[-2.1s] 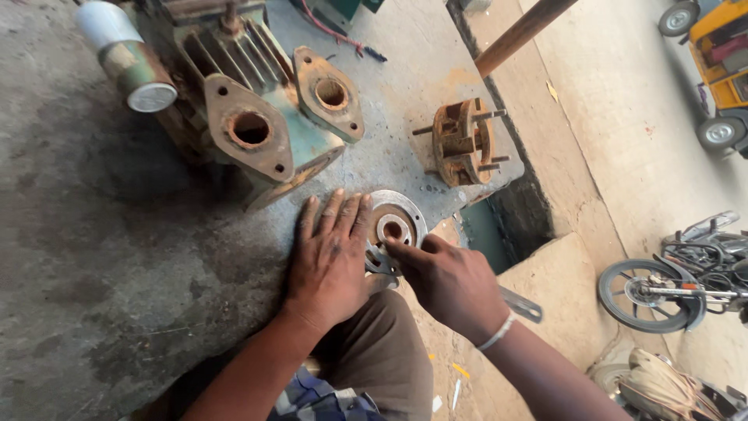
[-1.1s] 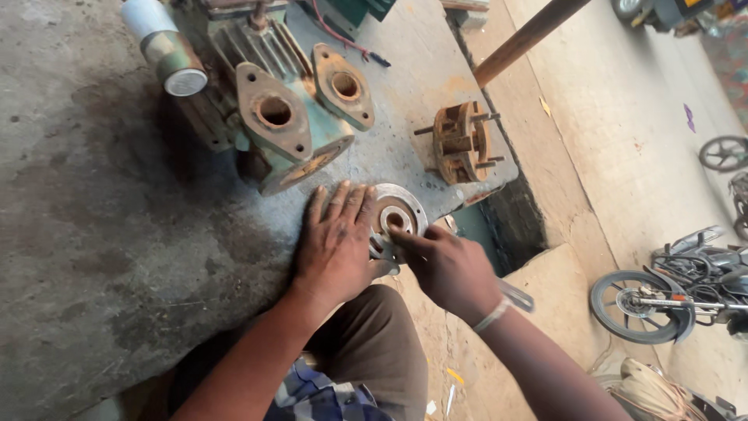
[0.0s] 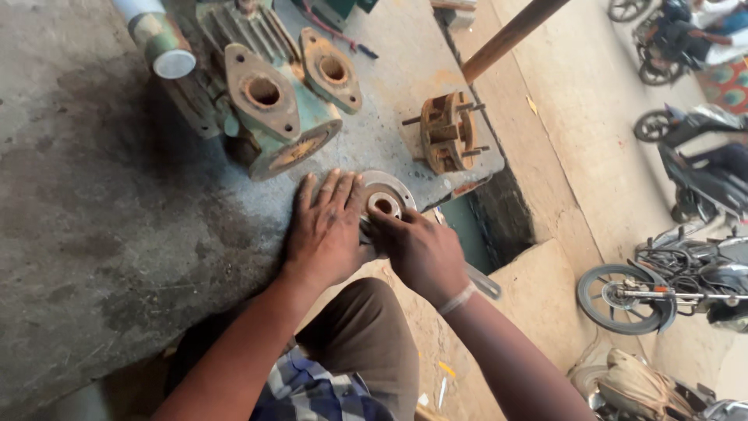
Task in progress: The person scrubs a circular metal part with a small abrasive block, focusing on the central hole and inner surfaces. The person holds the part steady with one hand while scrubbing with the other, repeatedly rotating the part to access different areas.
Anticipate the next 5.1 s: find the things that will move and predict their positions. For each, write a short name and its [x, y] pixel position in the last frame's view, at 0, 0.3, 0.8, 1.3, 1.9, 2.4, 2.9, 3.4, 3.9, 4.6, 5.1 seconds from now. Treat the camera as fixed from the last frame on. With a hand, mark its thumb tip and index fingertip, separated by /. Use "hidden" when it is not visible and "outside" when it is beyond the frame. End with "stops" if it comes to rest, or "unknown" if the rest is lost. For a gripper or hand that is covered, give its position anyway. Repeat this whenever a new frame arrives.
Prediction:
flat metal scraper blade with yellow tip: [437, 255] [440, 260] [446, 254] [460, 273] [442, 327] [432, 332] [451, 296] [450, 278] [457, 284] [451, 256] [461, 266]
left hand: [382, 250]/[358, 175] [384, 251]/[358, 174] [381, 249]/[357, 173] [383, 250]/[358, 171] [387, 253]/[350, 176] [400, 249]/[367, 169] [401, 258]/[383, 161] [398, 252]/[377, 168] [405, 246]/[374, 168] [403, 244]/[368, 167] [404, 245]/[365, 167]
right hand: [392, 245]/[376, 217] [391, 249]/[379, 223] [399, 239]/[386, 219] [407, 251]/[397, 232] [445, 290]/[449, 272] [437, 293]/[436, 281] [430, 269]/[428, 252] [412, 245]/[407, 228] [411, 242]/[406, 223] [406, 231]/[402, 214] [408, 239]/[400, 223]

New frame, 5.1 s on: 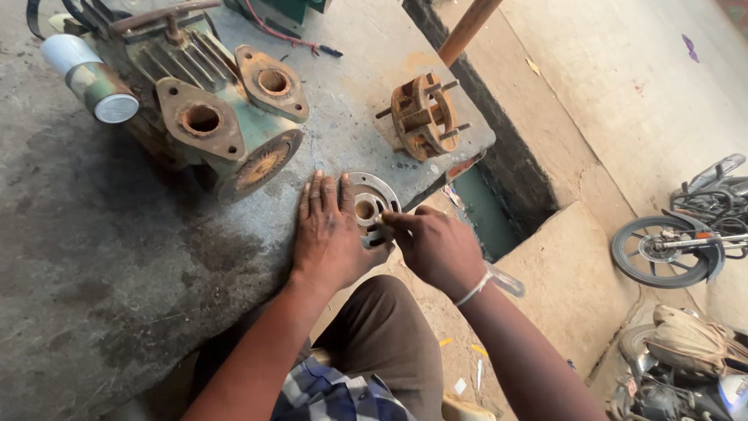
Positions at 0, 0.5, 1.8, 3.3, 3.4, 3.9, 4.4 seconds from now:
flat metal scraper blade with yellow tip: [452, 255] [454, 277] [431, 249] [423, 237] [427, 237] stops
left hand: [391, 242]/[339, 170] [382, 255]/[356, 167] [379, 259]/[362, 166] [380, 257]/[346, 167] stops
right hand: [393, 236]/[383, 220] [427, 259]/[433, 231] [406, 233]/[398, 207] [388, 229]/[378, 199] stops

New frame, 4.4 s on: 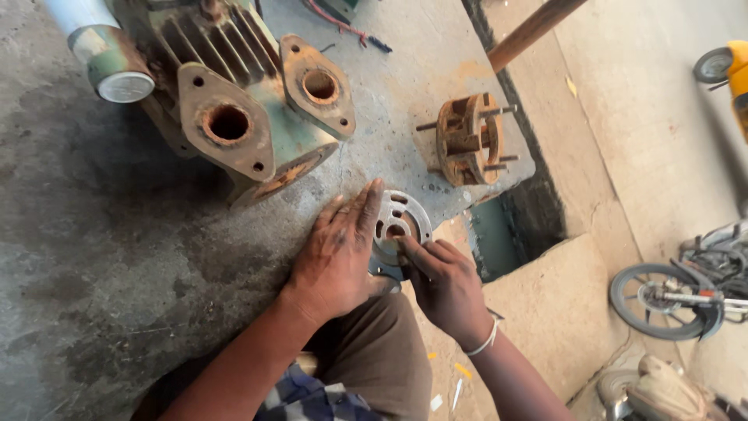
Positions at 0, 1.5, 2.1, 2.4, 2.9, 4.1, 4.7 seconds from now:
flat metal scraper blade with yellow tip: [444, 282] [437, 272] [440, 280] [436, 275] [434, 282] [448, 275] [444, 327]
right hand: [405, 255]/[399, 227] [400, 252]/[396, 222] [399, 254]/[397, 223] [400, 251]/[395, 222] [396, 252]/[393, 223] [412, 255]/[402, 222] [460, 281]/[452, 283]

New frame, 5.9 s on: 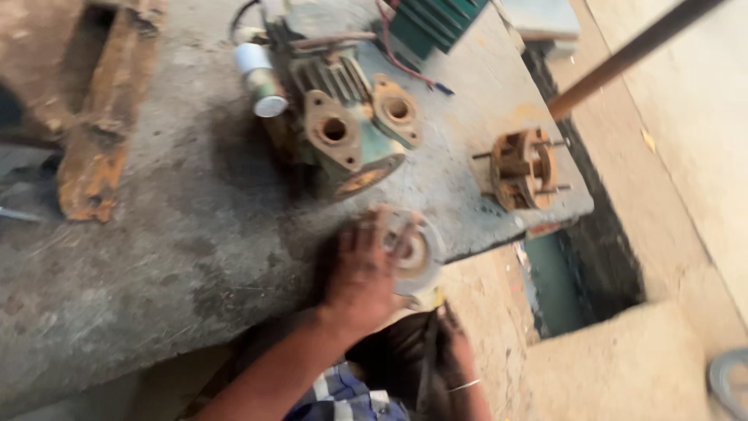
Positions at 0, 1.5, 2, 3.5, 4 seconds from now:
round slotted metal plate: [404, 250] [382, 234] stops
flat metal scraper blade with yellow tip: [430, 351] hidden hidden [446, 273] [445, 274]
left hand: [420, 301]/[417, 214] [378, 255]/[356, 217] [392, 266]/[364, 212] [402, 280]/[363, 191] [404, 281]/[363, 194]
right hand: [443, 311]/[437, 296] [545, 367]/[538, 348] [526, 321]/[525, 304] [411, 250]/[407, 224] [408, 242]/[404, 218]

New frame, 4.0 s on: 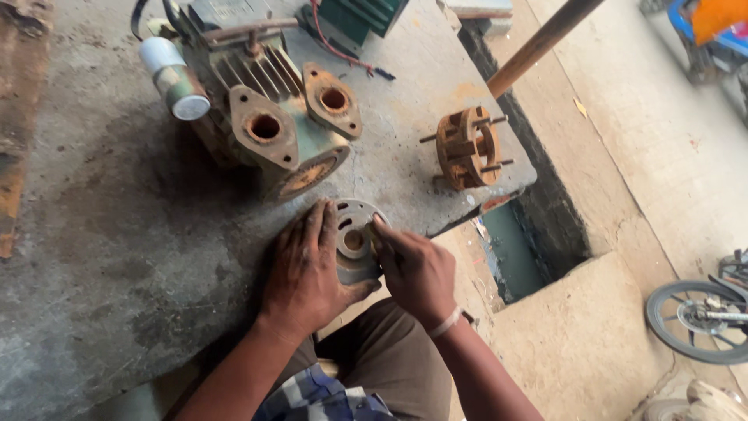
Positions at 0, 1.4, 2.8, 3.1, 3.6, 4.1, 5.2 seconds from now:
flat metal scraper blade with yellow tip: [422, 277] [457, 279] [432, 278] [439, 280] [442, 285] [447, 283] [450, 279]
right hand: [380, 246]/[374, 221] [425, 266]/[430, 234] [387, 258]/[368, 233] [384, 260]/[369, 237] [393, 262]/[369, 236] [395, 254]/[373, 226] [405, 264]/[396, 245]

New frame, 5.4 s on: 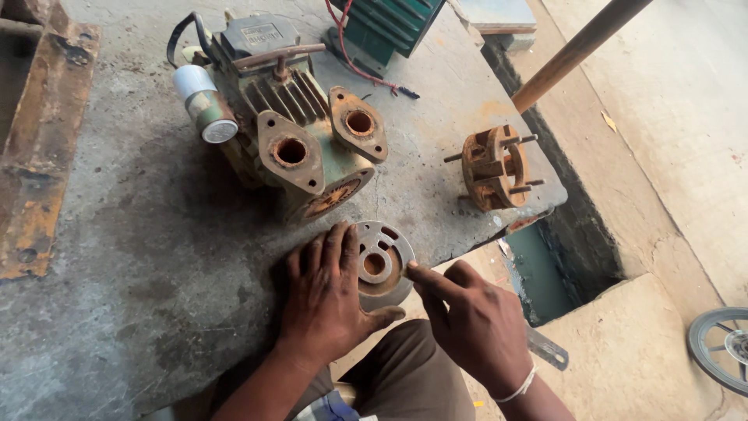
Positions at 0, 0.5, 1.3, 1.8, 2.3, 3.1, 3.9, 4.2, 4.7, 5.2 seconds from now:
flat metal scraper blade with yellow tip: [486, 316] [498, 308] [485, 308] [489, 300] [482, 291] [470, 282] [461, 280] [484, 300] [460, 296] [451, 295]
left hand: [403, 316]/[348, 220] [404, 316]/[346, 221] [399, 311]/[344, 220] [395, 308]/[347, 220] [386, 313]/[359, 217] [383, 313]/[360, 219] [377, 311]/[362, 224] [390, 309]/[357, 220] stops
right hand: [417, 285]/[403, 261] [419, 275]/[404, 259] [408, 272]/[394, 254] [408, 267]/[395, 254] [405, 262]/[393, 247] [395, 261]/[382, 239] [405, 269]/[392, 247] [417, 290]/[403, 268] [406, 290]/[384, 266] [396, 281]/[377, 253]

